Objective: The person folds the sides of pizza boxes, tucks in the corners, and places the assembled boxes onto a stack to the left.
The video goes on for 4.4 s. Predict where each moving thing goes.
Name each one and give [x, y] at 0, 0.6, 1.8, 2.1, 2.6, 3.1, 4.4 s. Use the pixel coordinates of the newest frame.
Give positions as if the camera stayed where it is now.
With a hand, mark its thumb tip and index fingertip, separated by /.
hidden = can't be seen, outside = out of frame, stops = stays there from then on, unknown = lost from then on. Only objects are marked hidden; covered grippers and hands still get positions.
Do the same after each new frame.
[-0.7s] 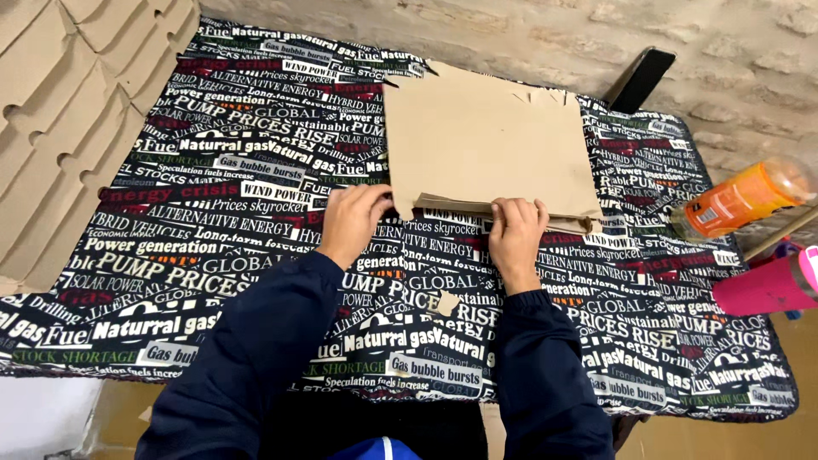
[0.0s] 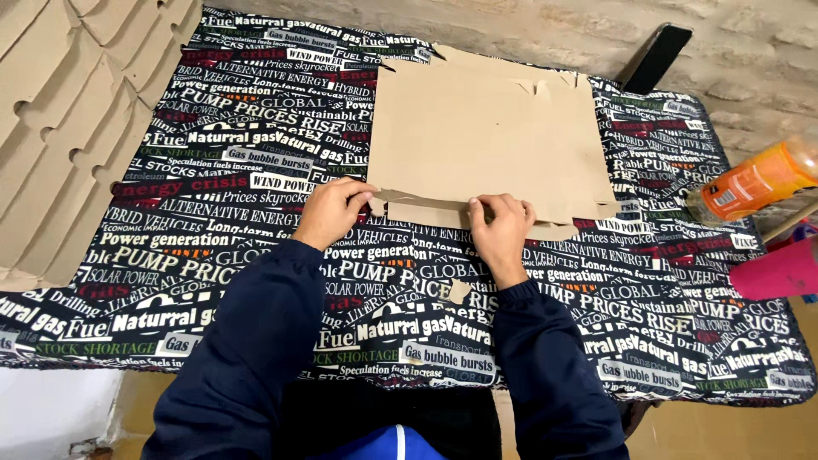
brown cardboard pizza box blank: [476, 143] [481, 144] [481, 142] [483, 142] [486, 140] [421, 140] [478, 136]
left hand: [369, 191]/[374, 191] [385, 187]/[389, 183] [377, 199]/[376, 198] [398, 200]/[396, 198] [364, 174]/[366, 166] [367, 184]/[377, 178] [397, 182]/[394, 180]
right hand: [471, 200]/[475, 203] [462, 212]/[475, 209] [410, 206]/[419, 209] [429, 211]/[435, 208] [449, 215]/[449, 211] [487, 194]/[483, 176] [452, 198]/[457, 200]

